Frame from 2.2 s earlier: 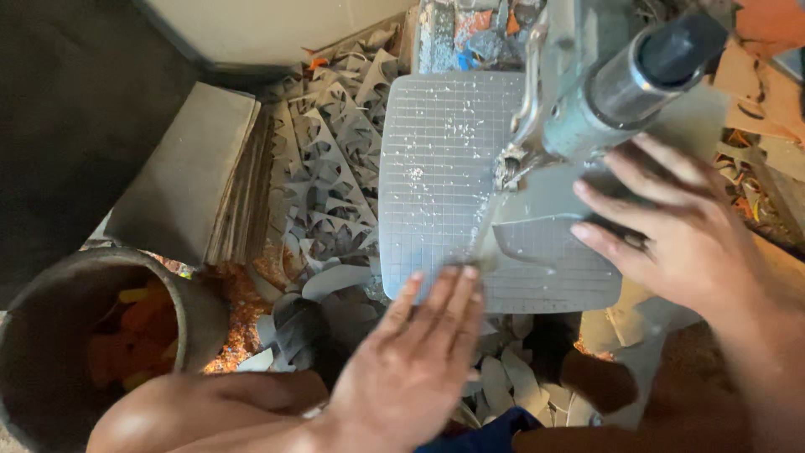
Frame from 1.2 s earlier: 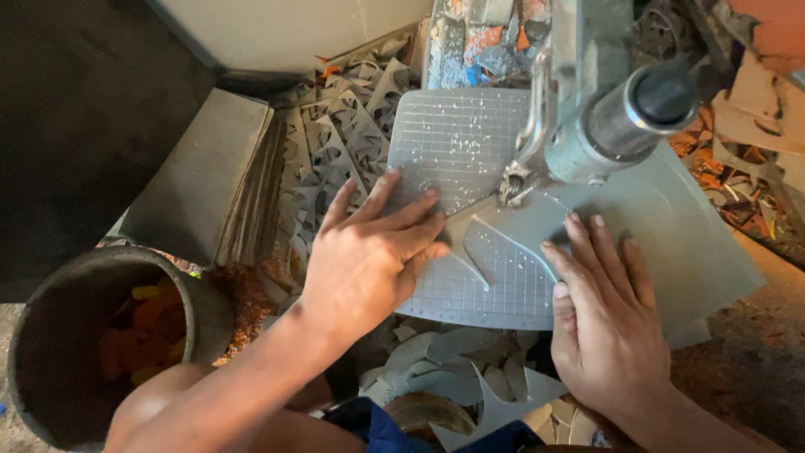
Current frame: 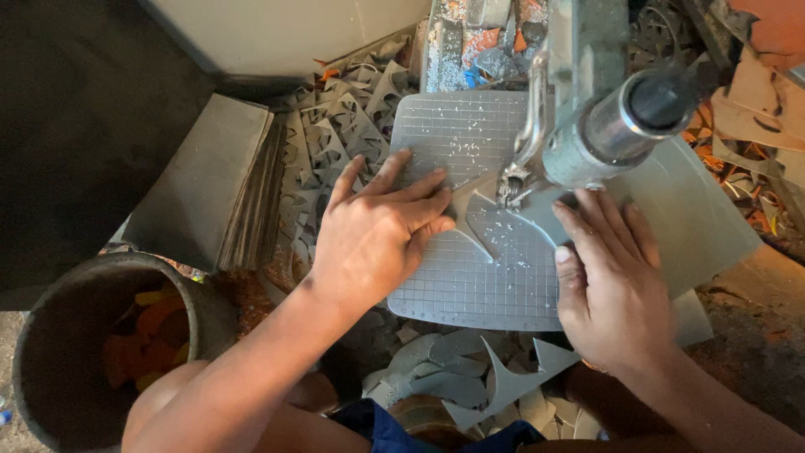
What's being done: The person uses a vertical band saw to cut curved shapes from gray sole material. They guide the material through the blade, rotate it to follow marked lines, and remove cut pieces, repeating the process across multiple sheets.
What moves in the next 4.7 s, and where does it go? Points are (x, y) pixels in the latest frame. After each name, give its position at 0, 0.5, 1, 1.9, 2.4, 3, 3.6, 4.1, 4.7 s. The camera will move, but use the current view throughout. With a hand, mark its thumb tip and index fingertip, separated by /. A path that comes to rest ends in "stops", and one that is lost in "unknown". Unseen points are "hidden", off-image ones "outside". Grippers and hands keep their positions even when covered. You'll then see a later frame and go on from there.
gray sole sheet with jagged edge strip: (616, 214) (628, 154) (607, 132) (522, 224) (487, 206) (477, 191) (480, 177) (482, 162) (467, 152)
left hand: (448, 226)/(447, 196) (445, 189)/(452, 156) (450, 225)/(439, 162) outside/(552, 410) (468, 301)/(456, 238) (465, 291)/(451, 232) (463, 276)/(451, 218) (462, 259)/(449, 201) (458, 249)/(443, 192)
right hand: (566, 251)/(569, 205) (552, 197)/(573, 155) (628, 297)/(609, 292) (507, 344)/(522, 291) (576, 320)/(582, 288) (563, 302)/(575, 276) (562, 287)/(577, 272) (563, 274)/(575, 261) (559, 255)/(573, 239)

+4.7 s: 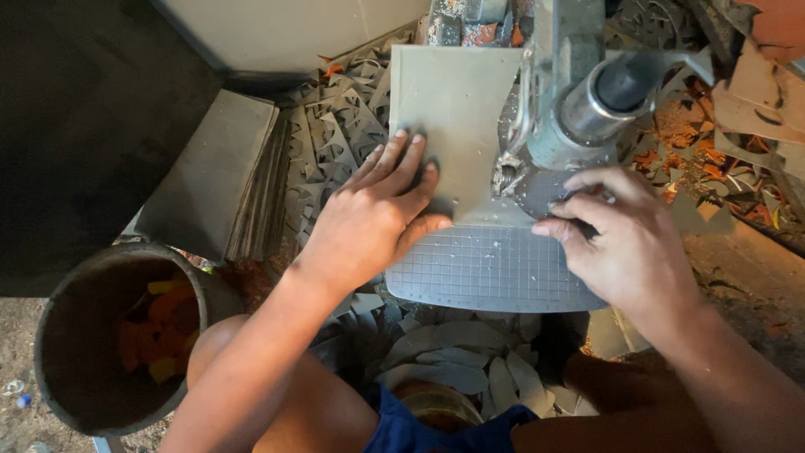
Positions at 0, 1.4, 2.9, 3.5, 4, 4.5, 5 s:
gray sole sheet with jagged edge strip: (453, 133) (416, 163) (403, 158) (489, 310) (501, 297) (506, 293) (512, 283)
left hand: (444, 224)/(430, 171) (450, 271)/(448, 208) (465, 239)/(459, 183) (477, 373)/(467, 292) (480, 354)/(469, 271) (480, 341)/(474, 262) (482, 332)/(476, 254)
right hand: (542, 231)/(555, 215) (580, 128)/(593, 113) (641, 73)/(640, 65) (514, 335)/(528, 283) (519, 323)/(525, 274) (525, 321)/(536, 260) (529, 321)/(547, 257)

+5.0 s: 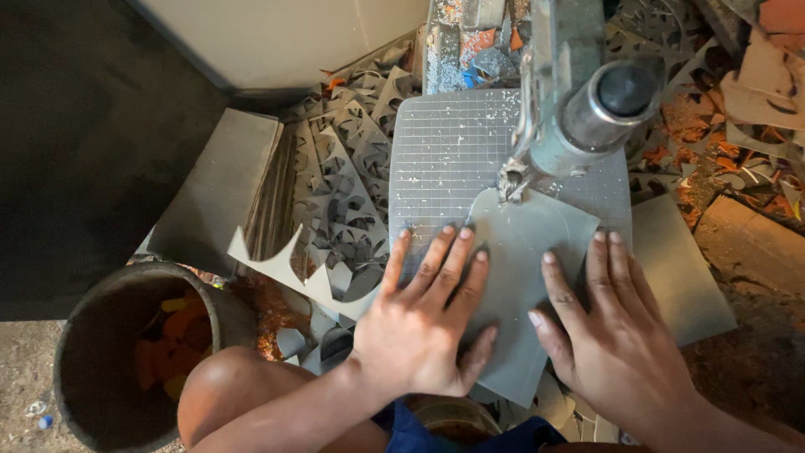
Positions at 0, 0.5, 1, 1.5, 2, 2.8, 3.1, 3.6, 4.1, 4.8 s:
gray sole sheet with jagged edge strip: (516, 283) (514, 268) (513, 258) (509, 246) (509, 237) (512, 229) (513, 225) (504, 214) (501, 204) (500, 188)
left hand: (488, 333)/(478, 256) (483, 316)/(476, 240) (478, 302)/(475, 225) (478, 285)/(474, 209) (486, 264)/(478, 195) (515, 245)/(477, 179) (537, 258)/(476, 180) (424, 310)/(433, 272) (428, 303)/(431, 267) (435, 288)/(431, 256)
right hand: (535, 321)/(550, 256) (534, 303)/(545, 242) (530, 288)/(542, 228) (524, 272)/(542, 218) (525, 254)/(541, 202) (548, 226)/(546, 195) (553, 212)/(557, 174) (548, 318)/(550, 239) (547, 300)/(548, 224) (553, 284)/(556, 213)

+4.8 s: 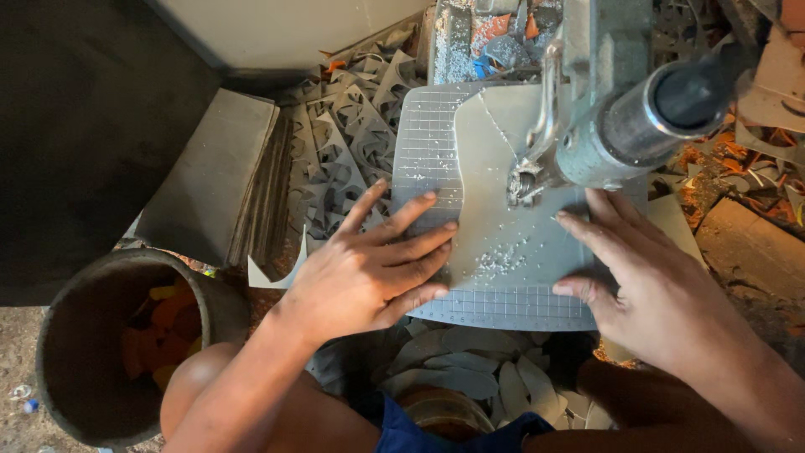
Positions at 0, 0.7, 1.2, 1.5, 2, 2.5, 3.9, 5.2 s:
gray sole sheet with jagged edge strip: (513, 191) (512, 177) (510, 166) (503, 153) (491, 144) (483, 138) (451, 179) (439, 219)
left hand: (443, 296)/(438, 261) (444, 283)/(437, 251) (460, 276)/(453, 240) (471, 272)/(460, 237) (481, 262)/(466, 229) (479, 261)/(468, 217) (531, 273)/(490, 232) (472, 284)/(482, 247)
right hand: (564, 292)/(570, 218) (562, 277)/(569, 203) (577, 245)/(581, 187) (583, 225)/(587, 197) (588, 197)/(589, 186) (598, 168)/(585, 165) (579, 244)/(590, 230) (635, 295)/(628, 256)

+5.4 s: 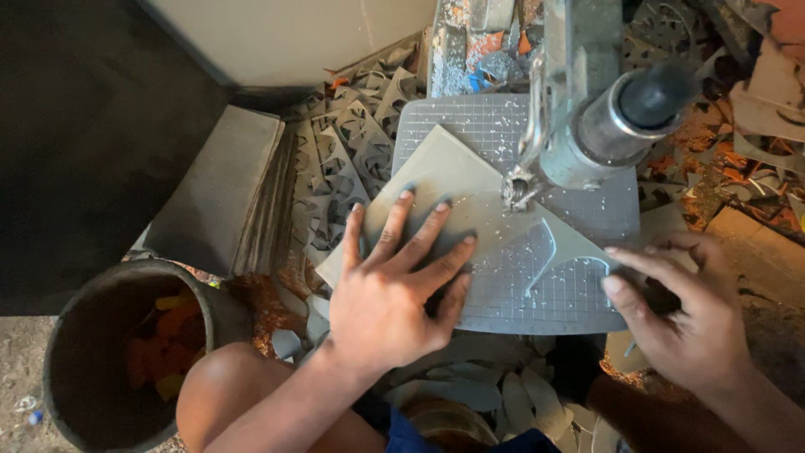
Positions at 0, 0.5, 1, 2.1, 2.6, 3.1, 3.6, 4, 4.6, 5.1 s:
gray sole sheet with jagged edge strip: (434, 216) (433, 205) (434, 194) (514, 179) (533, 191) (537, 225) (531, 219) (529, 211) (531, 195) (533, 181)
left hand: (458, 280)/(470, 244) (462, 266)/(468, 232) (464, 255)/(470, 221) (517, 378)/(509, 335) (453, 299)/(485, 275) (475, 306)/(474, 276) (476, 300)/(471, 274) (479, 290)/(474, 269) (491, 273)/(487, 254) (490, 256)/(486, 237)
right hand: (606, 291)/(614, 259) (607, 262)/(609, 235) (605, 244)/(608, 222) (552, 439)/(553, 357) (573, 290)/(570, 228) (538, 311)/(558, 253) (536, 310)/(554, 244) (541, 298)/(557, 237) (548, 270)/(557, 215) (547, 258)/(554, 205)

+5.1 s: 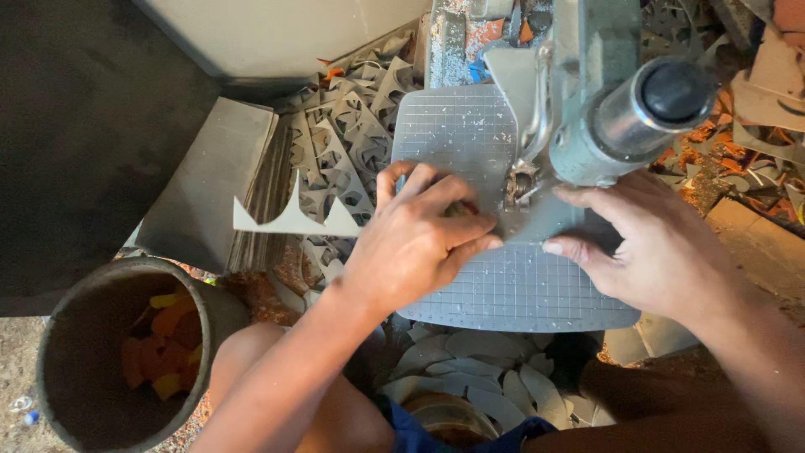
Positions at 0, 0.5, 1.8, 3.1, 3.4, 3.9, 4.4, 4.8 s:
gray sole sheet with jagged edge strip: (538, 174) (544, 167) (560, 167) (536, 245) (533, 238) (535, 227) (536, 211) (536, 202)
left hand: (495, 251)/(491, 232) (487, 224)/(480, 209) (486, 169)/(505, 126) (492, 273)/(481, 214) (488, 268)/(481, 206) (489, 249)/(481, 184) (470, 223)/(477, 169) (468, 202)/(476, 151)
right hand: (551, 252)/(559, 198) (569, 253)/(564, 201) (577, 234)/(582, 197) (527, 358)/(536, 293) (528, 329)/(529, 287) (530, 304)/(540, 263) (526, 277)/(546, 241) (526, 266)/(549, 227)

